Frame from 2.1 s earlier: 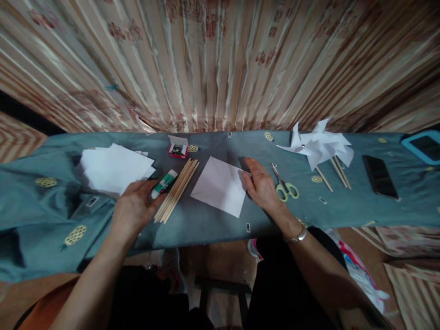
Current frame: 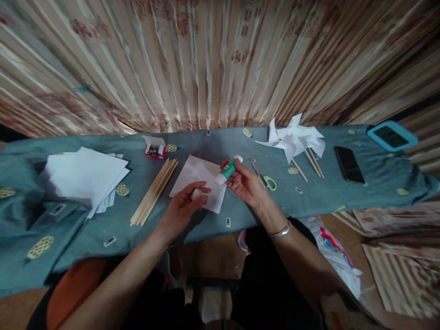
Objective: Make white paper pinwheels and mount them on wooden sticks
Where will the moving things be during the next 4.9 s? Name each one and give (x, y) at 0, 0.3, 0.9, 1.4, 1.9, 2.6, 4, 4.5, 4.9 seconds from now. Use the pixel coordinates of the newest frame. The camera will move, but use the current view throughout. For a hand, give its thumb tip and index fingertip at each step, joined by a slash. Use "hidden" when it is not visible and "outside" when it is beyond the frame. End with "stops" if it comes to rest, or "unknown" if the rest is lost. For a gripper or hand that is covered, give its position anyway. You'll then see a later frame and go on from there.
white glue stick cap: (197, 193) (175, 183) (155, 180) (147, 179) stops
left hand: (208, 195)/(208, 186) (183, 184)/(183, 175) (164, 185)/(160, 176) (152, 182)/(147, 173) (151, 183)/(146, 173) (146, 180)/(143, 170) (215, 211)/(220, 210) (210, 210)/(215, 202) (208, 207)/(210, 190)

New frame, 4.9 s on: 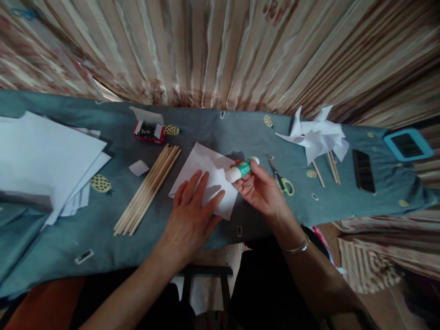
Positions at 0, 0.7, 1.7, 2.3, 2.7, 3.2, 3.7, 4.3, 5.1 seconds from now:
green and white glue stick: (243, 170) (235, 169) (226, 175) (223, 179) (222, 177) (222, 177) (223, 177) (223, 178) (223, 181)
right hand: (247, 159)/(245, 162) (231, 174)/(234, 164) (219, 182)/(221, 168) (217, 185)/(215, 172) (217, 185)/(215, 172) (217, 184)/(216, 173) (217, 185)/(216, 174) stops

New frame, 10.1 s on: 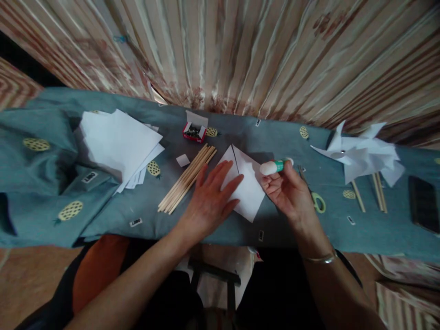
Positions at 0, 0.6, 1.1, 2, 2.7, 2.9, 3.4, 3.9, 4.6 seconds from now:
green and white glue stick: (276, 167) (273, 170) (263, 176) (260, 179) (252, 185) (248, 188) (180, 158) (185, 163) (185, 163)
white glue stick cap: (183, 160) (185, 156) (231, 182) (234, 182) (231, 187) (225, 191) (160, 167) (162, 169) (164, 173)
left hand: (234, 197)/(240, 177) (191, 162)/(191, 149) (236, 191)/(233, 177) (235, 189)/(233, 176) (235, 193)/(235, 182) (233, 195)/(234, 186) (170, 166)/(165, 157) (190, 177)/(185, 161) (239, 210)/(242, 200)
right hand: (285, 159)/(278, 165) (276, 169)/(273, 166) (264, 180)/(264, 172) (259, 183)/(260, 175) (251, 189)/(251, 182) (247, 194)/(246, 182) (274, 173)/(265, 169) (275, 173)/(267, 169) (262, 178)/(258, 177)

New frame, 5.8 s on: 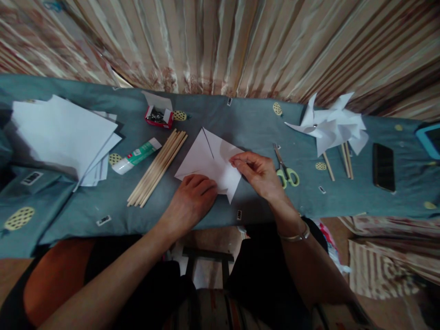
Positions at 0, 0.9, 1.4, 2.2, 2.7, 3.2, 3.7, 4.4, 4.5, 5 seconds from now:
left hand: (216, 194)/(217, 195) (212, 184)/(214, 187) (215, 187)/(219, 182) (212, 183)/(216, 181) (212, 183)/(216, 181) (212, 183)/(215, 182) (212, 182)/(215, 182) (213, 184)/(215, 181) (213, 184)/(216, 180) (212, 184)/(214, 183)
right hand: (233, 162)/(230, 163) (222, 176)/(224, 179) (219, 172)/(218, 174) (222, 171)/(219, 172) (227, 173)/(214, 170) (224, 173)/(212, 169) (223, 174)/(210, 170) (218, 177)/(208, 170) (217, 178)/(207, 169) (225, 175)/(212, 167)

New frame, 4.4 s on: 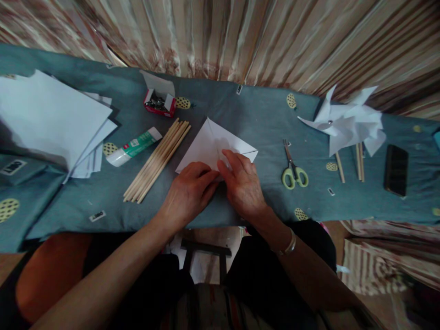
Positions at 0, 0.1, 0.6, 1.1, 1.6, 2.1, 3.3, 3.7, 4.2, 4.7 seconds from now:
white paper square with diagonal slits: (217, 159) (217, 159) (218, 161) (221, 161) (223, 161) (234, 163) stops
left hand: (217, 181)/(220, 177) (217, 181)/(221, 177) (216, 181)/(218, 180) (214, 182)/(217, 179) (205, 175)/(214, 170) (233, 193)/(232, 165) (230, 193)/(229, 194) (228, 191)/(226, 193) (224, 191)/(225, 192) (205, 194)/(214, 195)
right hand: (223, 173)/(212, 166) (221, 174)/(211, 165) (231, 172)/(217, 162) (247, 154)/(243, 137) (250, 157)/(250, 143) (260, 162)/(263, 150) (260, 168)/(257, 168) (262, 183)/(252, 175) (258, 187)/(254, 185) (248, 181)/(247, 182)

